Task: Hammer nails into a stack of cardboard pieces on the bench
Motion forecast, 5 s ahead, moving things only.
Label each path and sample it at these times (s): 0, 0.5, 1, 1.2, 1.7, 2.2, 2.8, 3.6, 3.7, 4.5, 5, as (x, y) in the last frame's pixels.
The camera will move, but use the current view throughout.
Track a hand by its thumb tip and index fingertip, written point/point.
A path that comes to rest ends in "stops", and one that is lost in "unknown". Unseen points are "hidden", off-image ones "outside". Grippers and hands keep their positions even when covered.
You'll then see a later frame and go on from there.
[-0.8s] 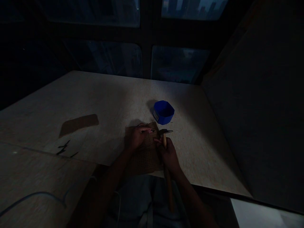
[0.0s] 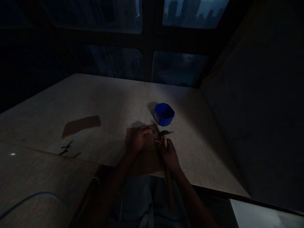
wooden-handled hammer: (167, 158) (167, 158) (170, 157) (174, 154) (172, 150) (179, 140) (173, 144) (171, 145) (172, 143) (172, 143) (170, 144)
right hand: (159, 143)/(159, 140) (159, 143)/(160, 141) (161, 140)/(160, 140) (162, 135)/(160, 135) (158, 133)/(155, 136) (177, 118)/(169, 120) (168, 137)/(165, 141) (165, 140)/(162, 144) (166, 138)/(163, 141) (164, 138)/(162, 139) (163, 139)/(162, 143)

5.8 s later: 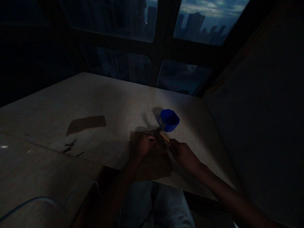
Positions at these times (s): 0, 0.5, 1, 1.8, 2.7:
wooden-handled hammer: (174, 148) (178, 156) (178, 161) (179, 176) (185, 180)
small dark nail: (81, 154) (81, 154) (81, 154) hidden (149, 141)
left hand: (154, 140)/(157, 142) (155, 139)/(157, 139) (152, 140)/(156, 135) unknown
right hand: (169, 144)/(166, 147) (173, 147)/(170, 150) (174, 151)/(171, 155) (174, 172)/(172, 173) (181, 173)/(178, 176)

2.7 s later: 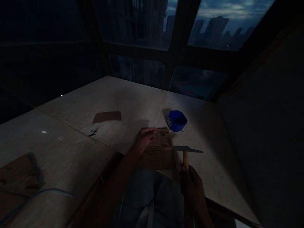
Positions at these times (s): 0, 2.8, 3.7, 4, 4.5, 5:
wooden-handled hammer: (186, 174) (178, 152) (179, 147) (179, 147) (178, 147) (180, 154)
small dark nail: (156, 134) (163, 133) stops
left hand: (155, 132)/(156, 130) (161, 135)/(163, 133) (161, 136)/(159, 126) (161, 136)/(160, 127) stops
right hand: (183, 166)/(180, 170) (173, 143)/(170, 146) (173, 143)/(170, 141) (173, 143)/(170, 142) (173, 142)/(170, 142) (175, 147)/(174, 150)

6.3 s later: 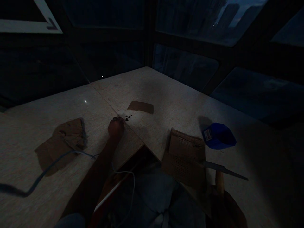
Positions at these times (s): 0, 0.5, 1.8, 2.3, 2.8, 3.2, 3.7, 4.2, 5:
wooden-handled hammer: (223, 195) (221, 195) hidden hidden hidden (218, 167) (213, 167) (217, 168) (213, 176)
small dark nail: (122, 120) (136, 124) (193, 143) stops
left hand: (122, 121)/(124, 121) (137, 119)/(136, 120) (191, 143)/(195, 140) (193, 143)/(194, 139) (191, 144)/(194, 140) (190, 144)/(193, 141) (189, 145)/(193, 141) (190, 144)/(194, 142) (190, 145)/(194, 139)

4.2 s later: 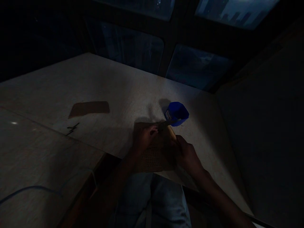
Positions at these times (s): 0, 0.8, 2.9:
wooden-handled hammer: (179, 146) (178, 154) (188, 168)
small dark nail: (70, 133) (70, 133) (85, 134)
left hand: (156, 132)/(159, 128) (156, 132)/(158, 126) (92, 134)/(91, 129)
right hand: (172, 142)/(169, 141) (173, 145)/(171, 148) (182, 169)/(181, 170)

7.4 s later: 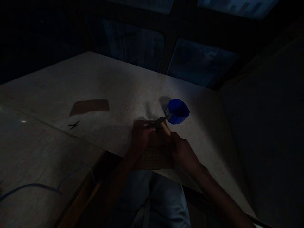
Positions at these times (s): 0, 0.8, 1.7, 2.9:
wooden-handled hammer: (173, 142) (173, 142) (181, 156) (182, 164)
left hand: (151, 130)/(156, 130) (151, 131)/(156, 130) (154, 130)/(154, 129) (76, 131)/(75, 127)
right hand: (168, 140)/(166, 139) (168, 141)/(165, 140) (176, 149)/(173, 152) (177, 167)/(175, 168)

